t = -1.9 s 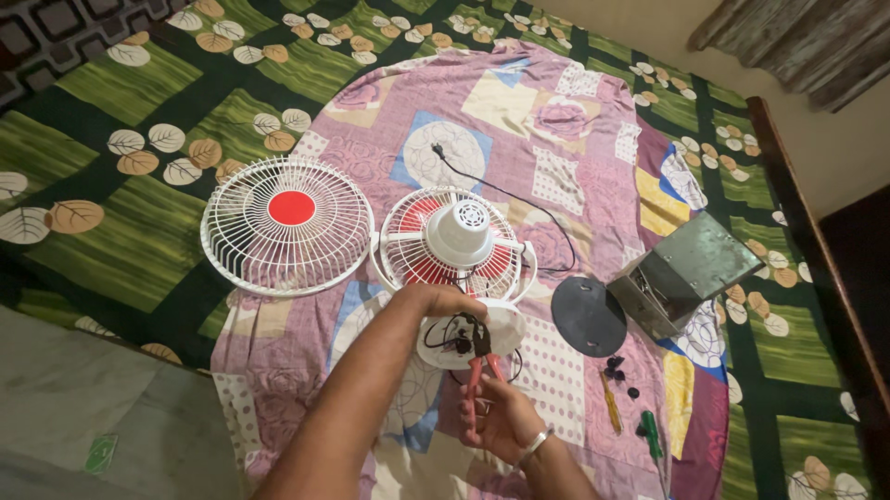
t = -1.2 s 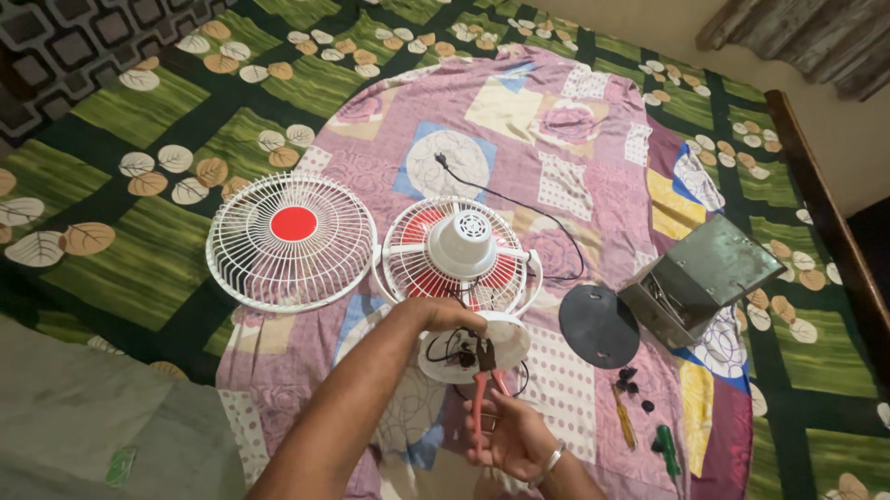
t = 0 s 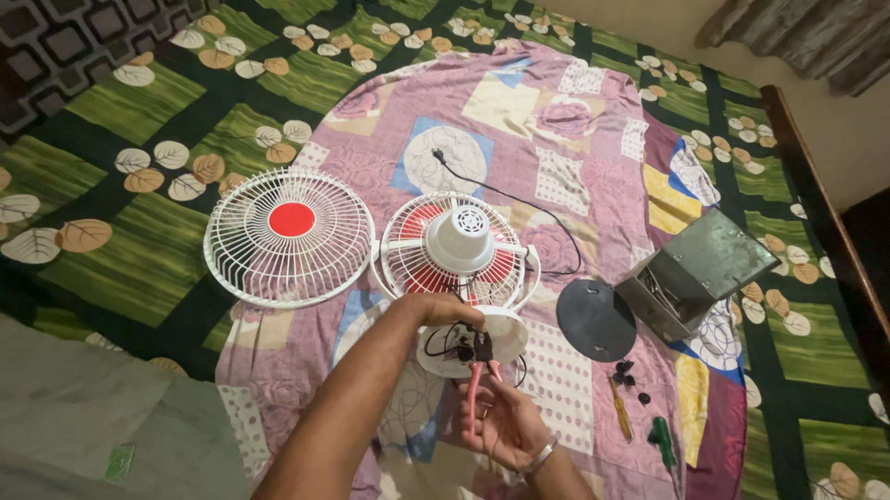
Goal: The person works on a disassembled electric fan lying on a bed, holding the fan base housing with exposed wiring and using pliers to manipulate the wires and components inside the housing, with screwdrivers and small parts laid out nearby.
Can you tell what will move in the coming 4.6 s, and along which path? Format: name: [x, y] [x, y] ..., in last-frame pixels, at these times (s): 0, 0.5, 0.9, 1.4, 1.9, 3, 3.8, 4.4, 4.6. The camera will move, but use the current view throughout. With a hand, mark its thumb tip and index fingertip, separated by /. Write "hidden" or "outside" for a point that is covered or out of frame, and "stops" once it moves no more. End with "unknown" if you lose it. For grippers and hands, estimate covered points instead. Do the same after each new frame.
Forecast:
red-handled pliers: [483, 379] [480, 383] [487, 382] [484, 381] [482, 380] [472, 402] [462, 389] [463, 386] [456, 384]
left hand: [481, 326]/[479, 326] [478, 327]/[475, 333] [480, 327]/[480, 333] [481, 327]/[476, 331] [481, 326]/[478, 332] [486, 329]/[467, 326] [487, 330]/[456, 319] [485, 331]/[457, 323] [483, 331]/[464, 319]
right hand: [495, 374]/[462, 388] [483, 379]/[469, 397] [490, 375]/[478, 398] [490, 382]/[479, 399] [492, 382]/[466, 393] [473, 414]/[459, 419] [461, 395]/[454, 397] [460, 388]/[453, 394] [472, 383]/[450, 375]

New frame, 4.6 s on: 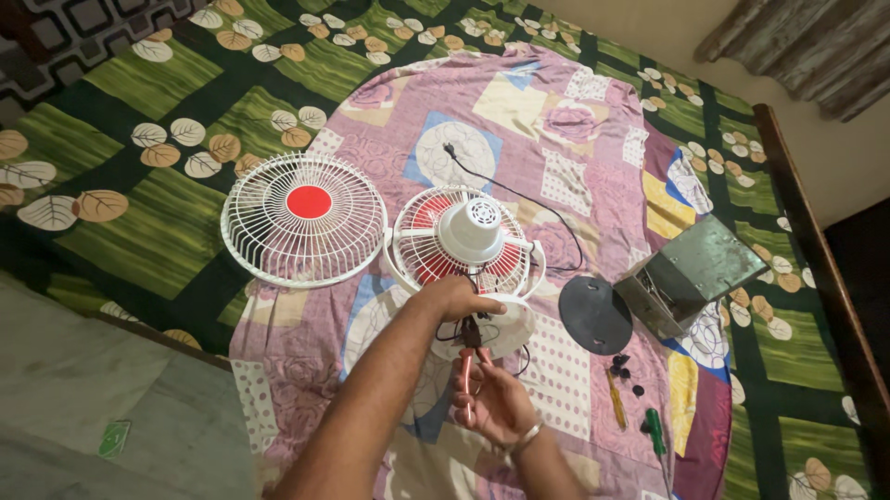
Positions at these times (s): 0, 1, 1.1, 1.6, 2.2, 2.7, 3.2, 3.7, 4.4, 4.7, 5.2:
red-handled pliers: [471, 362] [463, 369] [464, 371] [471, 374] [472, 366] [466, 367] [466, 380] [475, 371] [472, 353] [470, 360] [477, 359]
left hand: [500, 313]/[478, 303] [499, 313]/[477, 307] [499, 313]/[478, 305] [500, 314]/[489, 301] [499, 313]/[476, 306] [500, 313]/[482, 304] [476, 315]/[465, 293] [430, 405]/[444, 344] [432, 393]/[439, 331] stops
right hand: [487, 362]/[466, 354] [469, 379]/[451, 363] [469, 385]/[458, 368] [477, 384]/[466, 378] [476, 369]/[461, 366] [478, 375]/[459, 363] [472, 391]/[461, 379] [478, 384]/[469, 373] [472, 374]/[465, 363] [471, 378]/[464, 367] [478, 372]/[470, 368]

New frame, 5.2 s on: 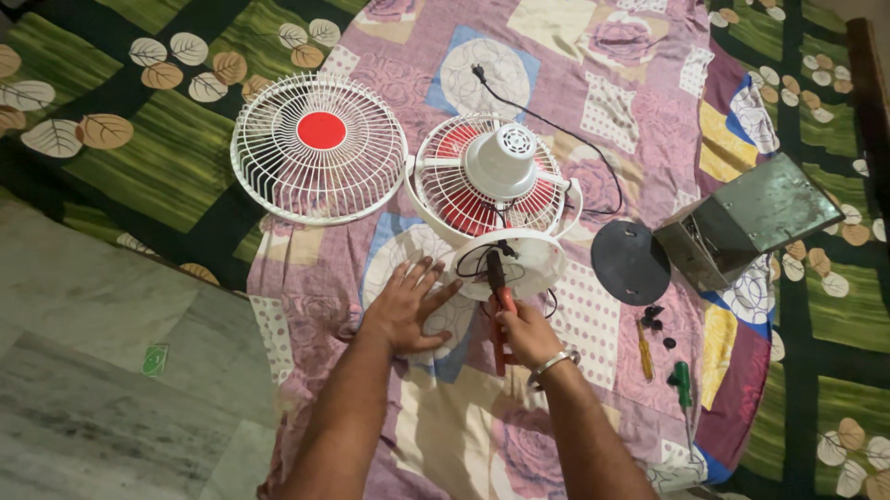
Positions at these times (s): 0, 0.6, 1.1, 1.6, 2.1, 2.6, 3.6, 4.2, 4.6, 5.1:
right hand: [501, 316]/[492, 311] [500, 313]/[482, 301] [502, 311]/[487, 310] [501, 311]/[474, 299] [495, 318]/[479, 314] [505, 305]/[490, 307] [507, 320]/[491, 314] [507, 309]/[490, 307] [500, 319]/[474, 306] [500, 322]/[484, 314]

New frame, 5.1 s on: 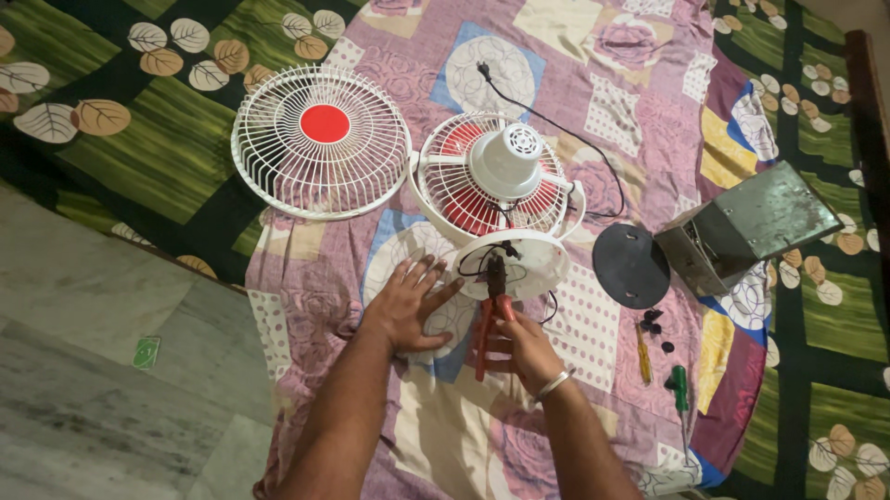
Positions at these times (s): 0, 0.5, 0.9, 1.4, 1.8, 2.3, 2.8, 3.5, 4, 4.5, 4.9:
right hand: [501, 323]/[484, 314] [502, 314]/[489, 310] [505, 299]/[484, 309] [511, 297]/[478, 297] [503, 300]/[479, 304] [504, 292]/[480, 304] [508, 293]/[479, 295] [504, 296]/[482, 303] [496, 311]/[485, 309] stops

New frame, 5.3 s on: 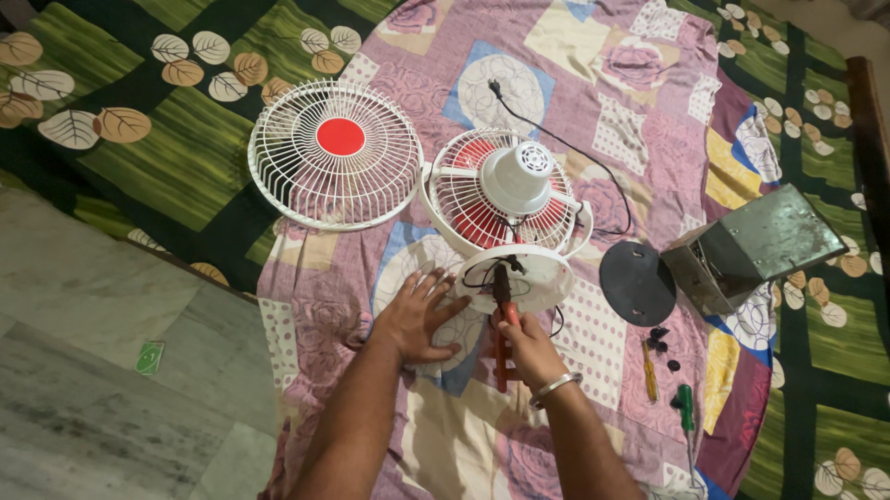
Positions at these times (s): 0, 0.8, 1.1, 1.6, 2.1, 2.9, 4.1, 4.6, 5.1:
red-handled pliers: [505, 315] [505, 317] [500, 318] [501, 316] [502, 316] [504, 317] [499, 317] [524, 362] [622, 378]
right hand: [503, 324]/[501, 325] [504, 316]/[498, 324] [513, 314]/[492, 316] [504, 314]/[493, 322] [512, 310]/[492, 323] [510, 307]/[494, 324] [519, 307]/[499, 313] [543, 366]/[518, 360] [614, 392]/[632, 376]

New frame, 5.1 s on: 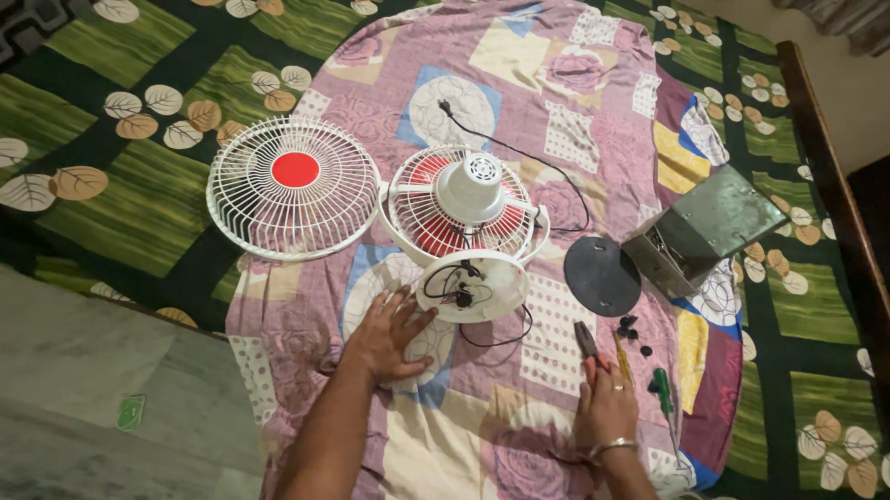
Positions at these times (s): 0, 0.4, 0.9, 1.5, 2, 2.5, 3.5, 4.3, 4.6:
white fan with red blades: [466, 225] [466, 225] [466, 225] [466, 225] [466, 225] [466, 225] [469, 225] [482, 210] [478, 204]
left hand: [428, 364]/[434, 307] [430, 363]/[437, 308] [431, 362]/[439, 310] [434, 370]/[440, 318] [433, 366]/[435, 314] [428, 347]/[402, 293] [446, 236]/[441, 263] [457, 184]/[447, 202] [454, 163]/[451, 201]
right hand: [585, 383]/[600, 364] [586, 392]/[608, 375] [586, 397]/[607, 379] outside outside [637, 391]/[639, 370] [571, 404]/[590, 377] [513, 363]/[557, 326] [484, 357]/[487, 338]

